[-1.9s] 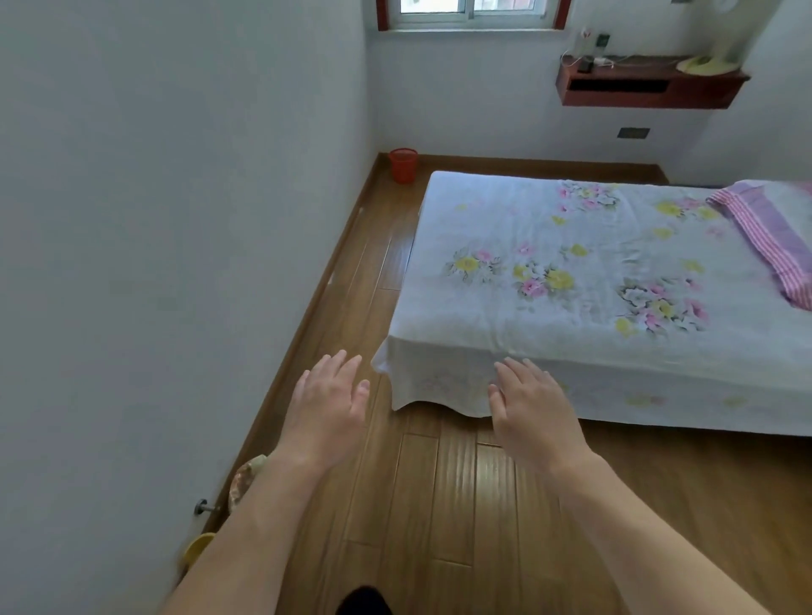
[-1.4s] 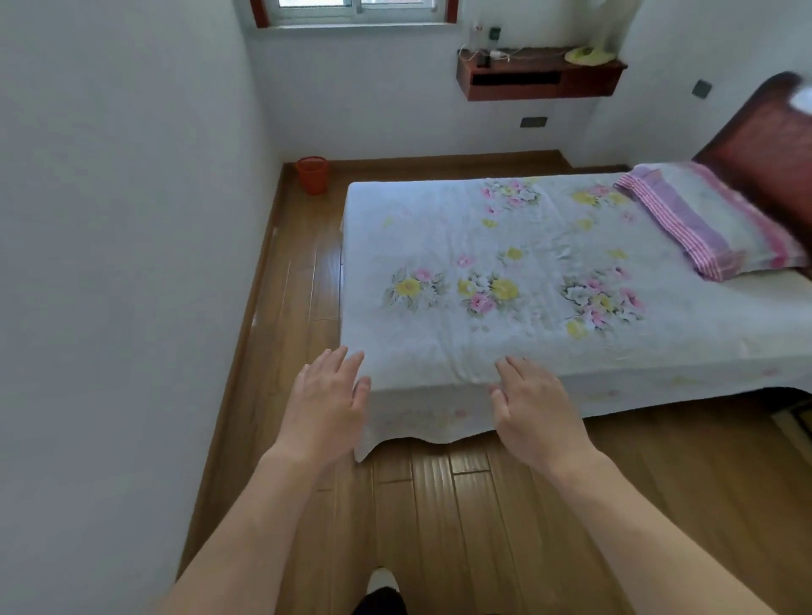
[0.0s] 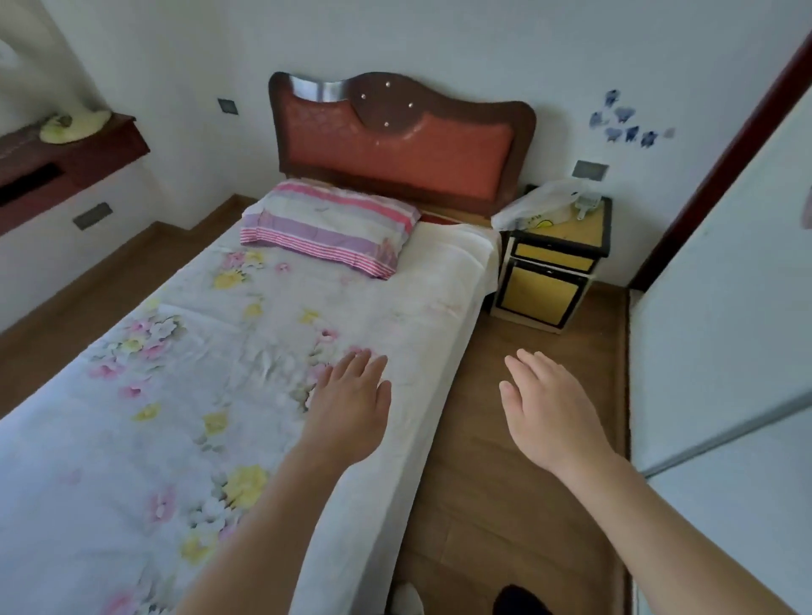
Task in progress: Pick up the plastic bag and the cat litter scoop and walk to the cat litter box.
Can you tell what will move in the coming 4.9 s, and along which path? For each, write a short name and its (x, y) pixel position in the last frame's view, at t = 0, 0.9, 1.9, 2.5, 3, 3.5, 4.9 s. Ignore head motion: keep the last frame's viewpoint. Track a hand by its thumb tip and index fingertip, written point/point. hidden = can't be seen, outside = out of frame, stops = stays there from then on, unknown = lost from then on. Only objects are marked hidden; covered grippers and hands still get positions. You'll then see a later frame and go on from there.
clear plastic bag with yellow smiley: (543, 207) (543, 207) (543, 207) (543, 207) (545, 206) (545, 208) (563, 155)
light blue litter scoop: (586, 203) (586, 203) (586, 203) (586, 203) (585, 202) (584, 201) (607, 145)
left hand: (384, 378)/(384, 356) (515, 199)/(512, 191) (550, 143)/(548, 141) (548, 181)/(540, 175) (536, 214)/(527, 192) (530, 206)/(529, 199) (555, 153)/(545, 145)
right hand: (506, 379)/(508, 353) (600, 213)/(601, 210) (599, 153)/(601, 154) (582, 190)/(584, 195) (575, 210)/(579, 215) (575, 213)/(580, 215) (607, 161)/(615, 164)

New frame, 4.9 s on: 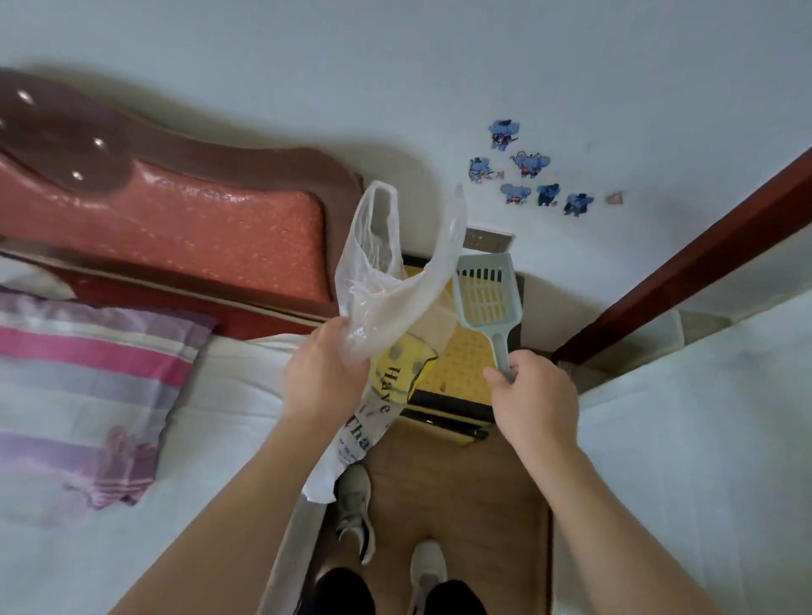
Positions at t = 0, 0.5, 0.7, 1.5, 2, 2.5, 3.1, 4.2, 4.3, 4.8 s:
clear plastic bag with yellow smiley: (391, 340) (208, 469) outside hidden hidden hidden hidden hidden hidden hidden
light blue litter scoop: (490, 304) (333, 377) (178, 476) hidden hidden hidden hidden hidden hidden hidden
left hand: (365, 349)/(347, 318) (150, 530)/(103, 488) outside unknown
right hand: (487, 365)/(503, 381) (363, 464)/(381, 460) (220, 580)/(244, 554) outside unknown

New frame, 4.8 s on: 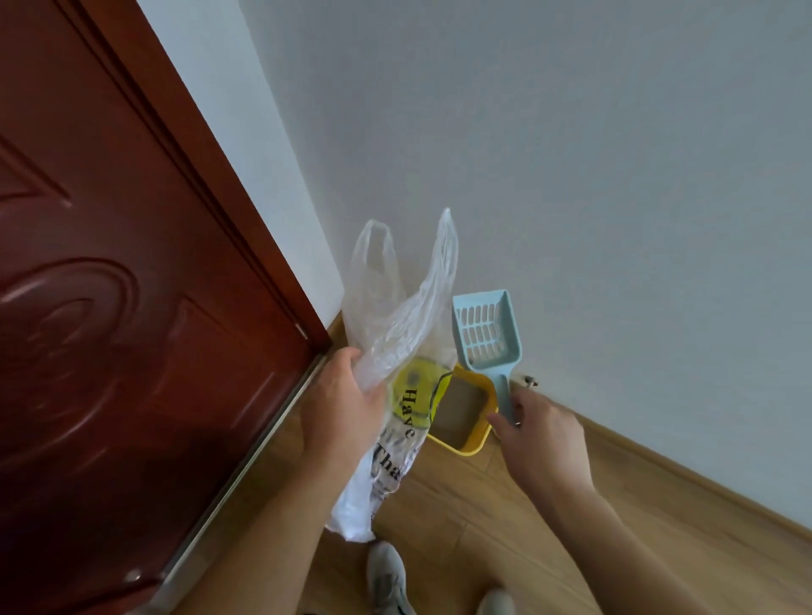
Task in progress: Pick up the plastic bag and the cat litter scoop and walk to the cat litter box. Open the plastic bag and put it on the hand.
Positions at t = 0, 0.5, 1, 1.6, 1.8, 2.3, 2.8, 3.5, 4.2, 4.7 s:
clear plastic bag with yellow smiley: (398, 370) (416, 391) (421, 398) (419, 397) (418, 397) (414, 407) (372, 427) (366, 445) stops
light blue litter scoop: (488, 341) (460, 382) (456, 390) (457, 402) (457, 403) (437, 424) stops
left hand: (386, 380)/(359, 350) (411, 399)/(398, 381) (417, 396)/(409, 380) (414, 394)/(407, 378) (413, 394)/(406, 379) (406, 408)/(400, 390) (368, 434)/(362, 416) (368, 450)/(367, 424) (355, 435)/(358, 436) (357, 449)/(364, 450)
right hand: (491, 411)/(507, 414) (457, 414)/(466, 418) (449, 414)/(457, 414) (450, 415)/(460, 413) (449, 411)/(461, 407) (425, 406)/(436, 386) (381, 418)/(383, 408) (383, 437)/(384, 437) (386, 453)/(389, 454) (371, 434)/(364, 425)

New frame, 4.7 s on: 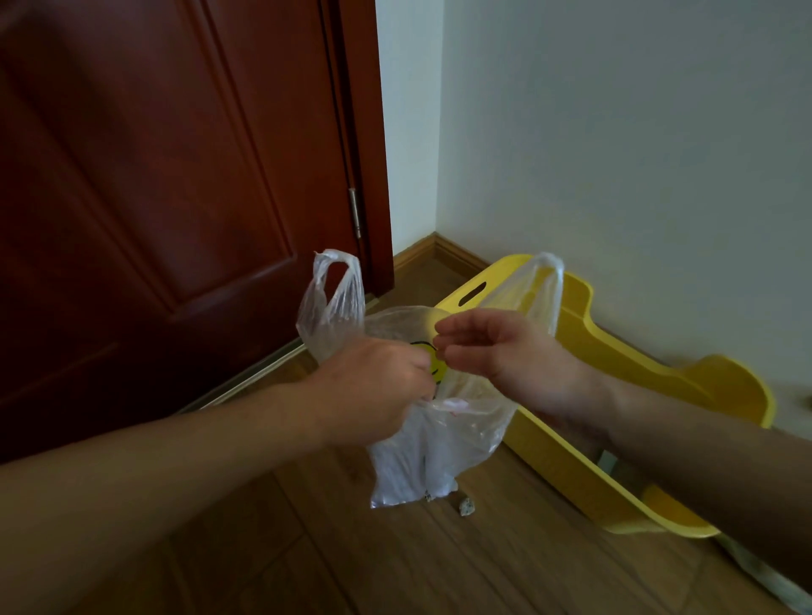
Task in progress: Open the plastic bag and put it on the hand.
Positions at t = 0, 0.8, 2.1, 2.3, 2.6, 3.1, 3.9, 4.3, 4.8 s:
clear plastic bag with yellow smiley: (434, 406) (417, 421) (413, 446) (411, 451) (421, 453) (413, 449) (423, 474) (441, 491) (430, 489)
left hand: (396, 399)/(416, 404) (402, 400)/(406, 386) (370, 423)/(392, 410) (359, 394)/(373, 393) (369, 385)/(387, 389) (400, 395)/(399, 378) (367, 387)/(380, 408) (431, 462)/(424, 409) (371, 496)/(408, 406)
right hand: (448, 357)/(436, 333) (444, 467)/(442, 350) (457, 515)/(426, 398) (467, 525)/(424, 407) (456, 520)/(426, 400) (435, 448)/(442, 451) (455, 510)/(458, 500) (461, 480)/(478, 487) (479, 546)/(473, 415)

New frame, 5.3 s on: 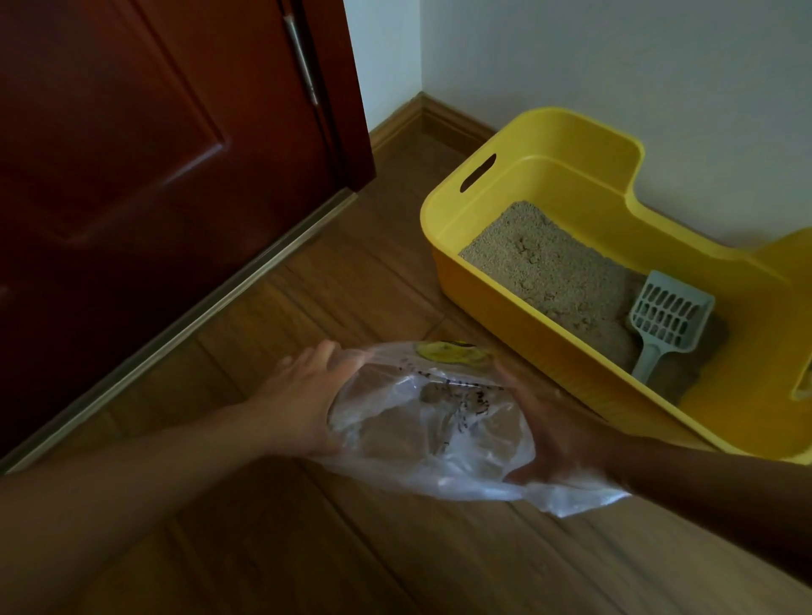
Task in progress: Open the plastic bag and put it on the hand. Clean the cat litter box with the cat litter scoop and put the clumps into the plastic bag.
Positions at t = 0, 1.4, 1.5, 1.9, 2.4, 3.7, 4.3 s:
clear plastic bag with yellow smiley: (434, 424) (476, 443) (472, 440) (478, 414) (500, 409) (530, 428) (536, 439)
light blue litter scoop: (667, 320) (667, 320) (667, 320) (667, 320) (667, 320) (635, 282) (596, 313)
left hand: (359, 445)/(370, 353) (374, 366)/(427, 376) (379, 356)/(435, 358) (400, 363)/(449, 320) (448, 346)/(476, 289) (461, 349)/(491, 301) (465, 353)/(505, 307)
right hand: (496, 484)/(495, 354) (529, 480)/(515, 371) (526, 483)/(511, 367) (555, 412)/(555, 305) (600, 326)/(624, 282) (630, 337)/(649, 319) (670, 334)/(655, 337)

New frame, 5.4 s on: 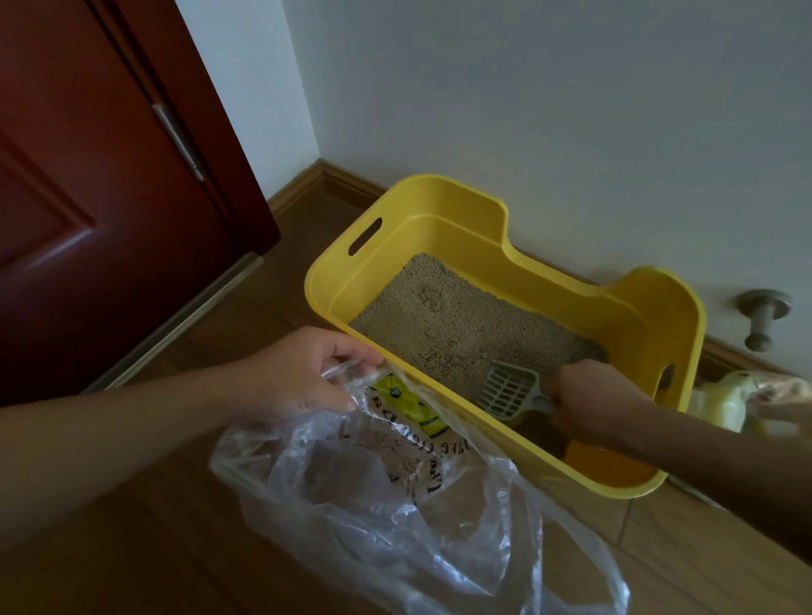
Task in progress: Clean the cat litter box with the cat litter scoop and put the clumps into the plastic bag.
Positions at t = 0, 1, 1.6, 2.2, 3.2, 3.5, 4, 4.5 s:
clear plastic bag with yellow smiley: (406, 492) (364, 451) (376, 462) (403, 486) (384, 481) (384, 483) (388, 511) (389, 502)
light blue litter scoop: (513, 393) (408, 331) (424, 323) (467, 334) (474, 356) (460, 370) (409, 470) (400, 481)
cat litter clumps: hidden (392, 328) (414, 320) (456, 329) (459, 346) (446, 358) (396, 456) hidden
left hand: (353, 408)/(381, 359) (342, 399)/(359, 347) (343, 396)/(369, 342) (340, 406)/(376, 361) (323, 401)/(355, 349) (323, 397)/(355, 346) (317, 398)/(359, 350) (318, 391)/(358, 346)
right hand: (550, 402)/(554, 403) (444, 352)/(445, 356) (474, 347)/(476, 356) (532, 357)/(519, 361) (552, 367)/(527, 361) (547, 383)/(522, 377) (500, 443)/(480, 436) (485, 423)/(470, 431)

